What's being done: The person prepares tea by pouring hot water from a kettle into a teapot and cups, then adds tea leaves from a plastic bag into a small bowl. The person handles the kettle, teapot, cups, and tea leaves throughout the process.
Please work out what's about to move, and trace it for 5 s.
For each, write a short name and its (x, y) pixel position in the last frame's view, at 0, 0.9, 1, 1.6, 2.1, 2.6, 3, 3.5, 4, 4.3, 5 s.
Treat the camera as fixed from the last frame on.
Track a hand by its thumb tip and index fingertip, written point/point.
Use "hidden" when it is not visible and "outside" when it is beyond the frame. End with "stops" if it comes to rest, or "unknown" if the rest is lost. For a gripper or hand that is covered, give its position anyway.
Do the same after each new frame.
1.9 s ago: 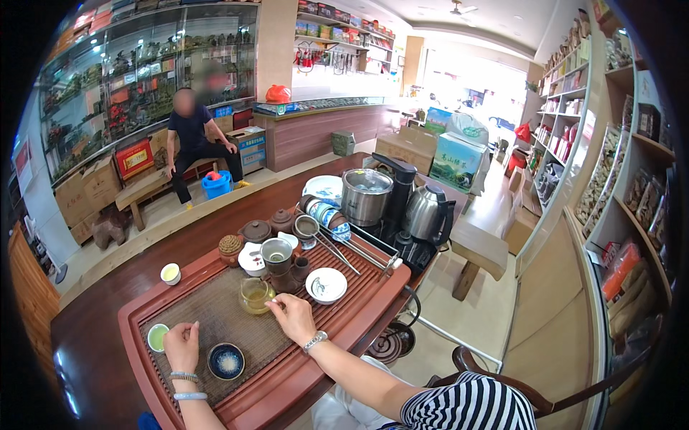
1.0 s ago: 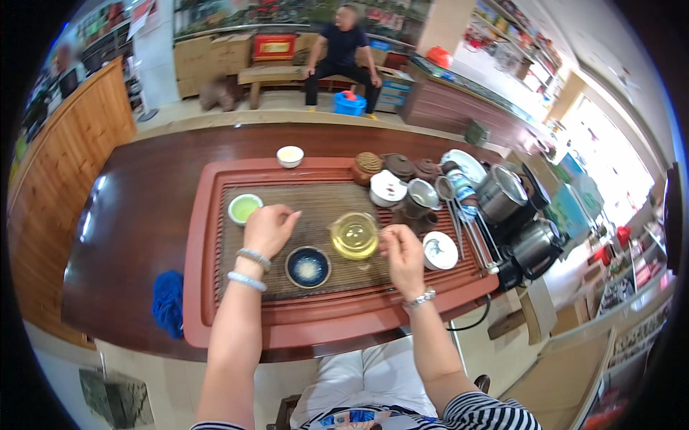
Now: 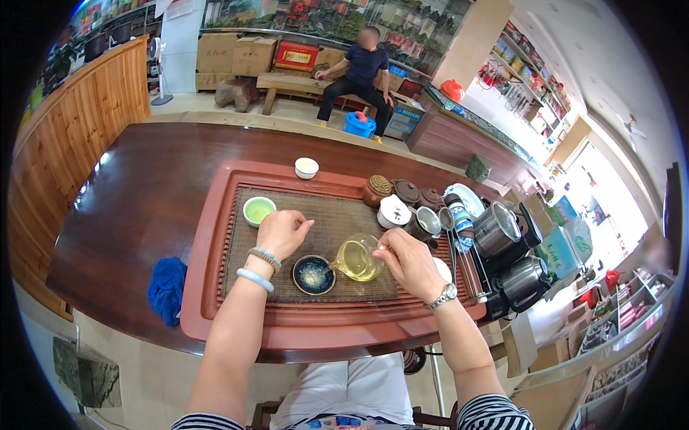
glass tea pitcher: (360, 258) (378, 245) stops
white gaiwan lid: (442, 270) (442, 270) (442, 270) (437, 274) (459, 276) (434, 275) (447, 274) (446, 276) (453, 264) (462, 276) (405, 299)
left hand: (312, 223)/(302, 226) (307, 225)/(299, 226) (308, 225)/(299, 227) (309, 224)/(299, 227) (303, 224)/(294, 226) (303, 226)/(293, 227) (305, 227)/(296, 228) (305, 227)/(296, 229) (299, 220)/(292, 222) (309, 222)/(303, 221) (398, 289)/(403, 272)
right hand: (377, 253)/(385, 247) (396, 258)/(387, 261) (395, 258)/(386, 260) (436, 277)/(443, 272) (460, 276)/(465, 274) (431, 277)/(435, 273) (444, 275)/(447, 272) (444, 278)/(447, 275) (463, 265)/(456, 258) (466, 280)/(460, 271) (405, 301)/(396, 289)

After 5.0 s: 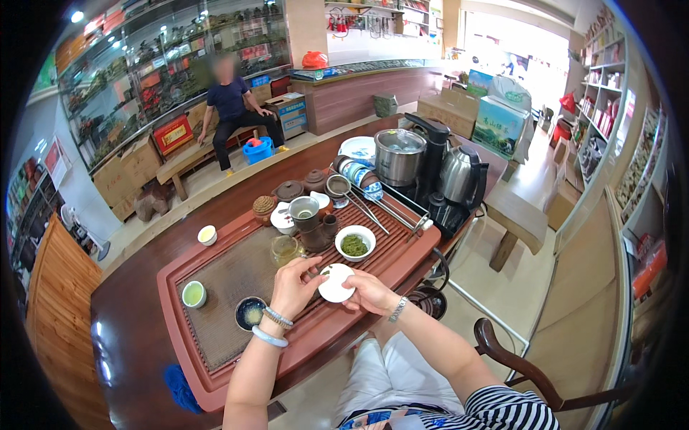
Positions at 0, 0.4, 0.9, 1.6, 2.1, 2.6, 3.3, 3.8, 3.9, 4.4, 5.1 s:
white gaiwan lid: (336, 283) (339, 284) (299, 291) hidden hidden (299, 290) stops
white gaiwan bowl: (355, 243) (355, 243) (355, 243) (355, 243) (351, 245) (441, 257) (459, 320) (457, 293) (439, 300) (457, 306) (434, 319)
left hand: (325, 279)/(320, 261) (331, 267)/(330, 264) (300, 254)/(301, 251) (344, 231)/(345, 228) (357, 263)/(347, 223) (445, 277)/(447, 230) (445, 322)/(448, 312) (444, 326)/(448, 321) stops
right hand: (343, 283)/(331, 277) (344, 283)/(333, 276) (302, 288)/(305, 285) (403, 302)/(402, 302) (427, 291)/(424, 290) (459, 256)/(429, 255) (468, 314)/(460, 314) (449, 300)/(465, 281) (435, 306)/(448, 291) (456, 303)/(460, 299) (441, 311)/(435, 314)

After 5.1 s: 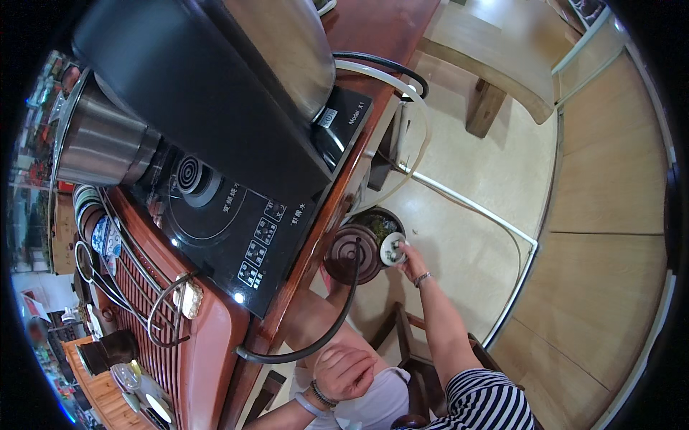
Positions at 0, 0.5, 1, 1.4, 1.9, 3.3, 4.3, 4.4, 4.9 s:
white gaiwan bowl: (394, 249) (393, 229) (387, 231) (429, 263) (335, 377) (147, 384) stops
metal tea strainer: (82, 362) (82, 362) (82, 362) (82, 362) (82, 362) (85, 362) (90, 355) (99, 356) (157, 349)
steel electric kettle: (221, 81) (221, 81) (221, 81) (221, 81) (221, 81) outside outside outside outside
left hand: (368, 364)/(372, 361) (366, 367)/(369, 363) (366, 367)/(369, 362) (384, 359)/(386, 344) (360, 425)/(276, 413) (108, 370)/(97, 362) (87, 356)/(90, 351) (96, 356)/(102, 353) (139, 336)/(152, 346)
right hand: (400, 242)/(395, 242) (404, 224)/(396, 222) (399, 225)/(389, 221) (459, 262)/(411, 234) (339, 410)/(309, 337) unknown

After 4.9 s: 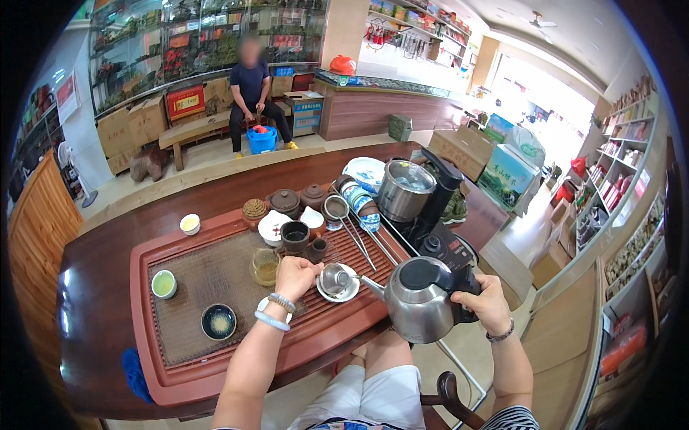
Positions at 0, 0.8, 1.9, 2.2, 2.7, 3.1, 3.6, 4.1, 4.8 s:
white gaiwan bowl: (338, 286) (338, 286) (338, 286) (338, 286) (338, 286) (340, 285) (345, 286) (381, 313) (449, 330)
metal tea strainer: (336, 279) (332, 276) (294, 230) (291, 231) (297, 227) stops
steel electric kettle: (424, 299) (417, 297) (490, 264) (488, 257) (470, 234) (465, 228) stops
left hand: (322, 265)/(317, 277) (319, 263)/(315, 276) (274, 232)/(278, 226) (267, 234)/(265, 222) (315, 263)/(310, 245) (346, 306)/(339, 261) (351, 303)/(349, 260) (382, 334)/(393, 286) (368, 332)/(371, 311)
right hand: (450, 296)/(455, 293) (444, 292)/(451, 293) (518, 265)/(516, 278) (511, 259)/(511, 269) (485, 233)/(484, 246) (478, 231)/(477, 241) (437, 295)/(435, 294) (399, 315)/(382, 311) (466, 331)/(454, 330)

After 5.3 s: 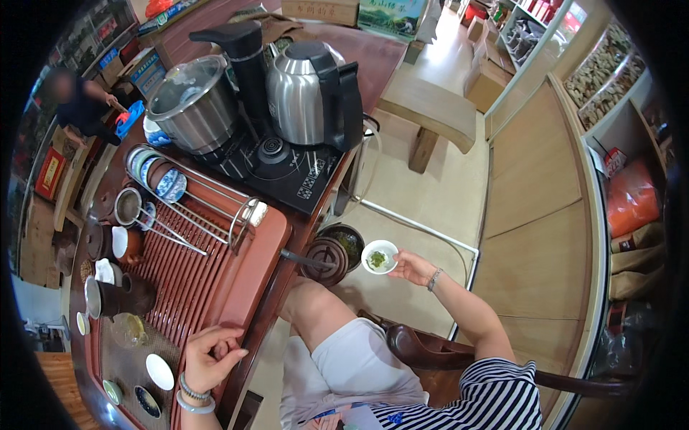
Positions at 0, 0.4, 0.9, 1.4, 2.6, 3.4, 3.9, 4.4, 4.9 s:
white gaiwan bowl: (380, 257) (365, 250) (360, 248) (365, 250) (372, 234) (155, 352) (149, 343) (144, 364) (144, 364)
left hand: (244, 353)/(240, 334) (240, 354)/(230, 345) (234, 357)/(227, 346) (233, 357)/(227, 346) (238, 348)/(232, 338) (317, 356)/(311, 347) (321, 348)/(313, 340) (304, 348)/(301, 337) (295, 356)/(298, 349)
right hand: (394, 257)/(389, 253) (378, 255)/(376, 244) (369, 257)/(368, 251) (373, 259)/(374, 252) (384, 246)/(383, 233) (217, 277)/(207, 263) (183, 277)/(199, 274) (183, 287)/(191, 277) (430, 305)/(432, 323)

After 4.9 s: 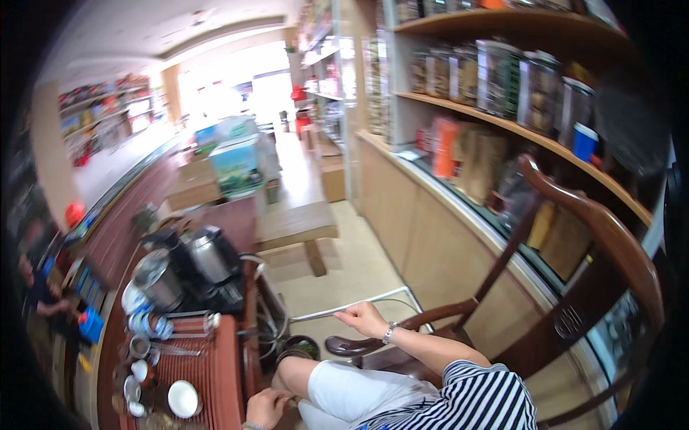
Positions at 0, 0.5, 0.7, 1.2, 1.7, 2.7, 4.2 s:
bunch of clear plastic tea bags: (515, 199) (515, 199) (515, 199) (522, 192) (524, 193) (347, 303) (417, 339)
small clear bag of dark tea: hidden hidden hidden hidden hidden (334, 284) (326, 373)
left hand: (288, 399)/(288, 395) (296, 380)/(294, 371) (328, 345)/(323, 335) (335, 336)/(331, 346) (341, 342)/(336, 352) (308, 354)/(302, 344) (308, 373)/(308, 367)
right hand: (337, 315)/(354, 327) (426, 286)/(434, 303) (462, 265)/(465, 283) (495, 173)/(518, 173) (518, 166)/(532, 177) (374, 279)/(361, 283) (434, 328)/(424, 333)

